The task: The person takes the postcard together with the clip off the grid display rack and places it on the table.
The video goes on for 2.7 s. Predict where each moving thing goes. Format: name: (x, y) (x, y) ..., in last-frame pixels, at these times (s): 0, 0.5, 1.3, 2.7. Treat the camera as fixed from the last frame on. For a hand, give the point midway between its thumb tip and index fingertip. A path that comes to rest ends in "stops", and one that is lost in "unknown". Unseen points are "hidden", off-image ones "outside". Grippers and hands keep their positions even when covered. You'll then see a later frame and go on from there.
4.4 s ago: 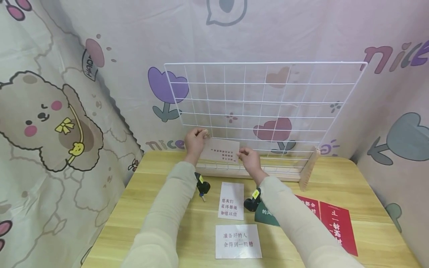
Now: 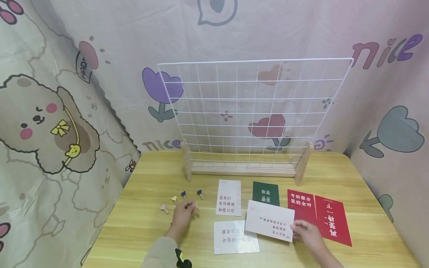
pale pink postcard with small red text: (269, 220) (277, 230) (286, 239) hidden
right hand: (290, 229) (298, 238) (306, 245) unknown

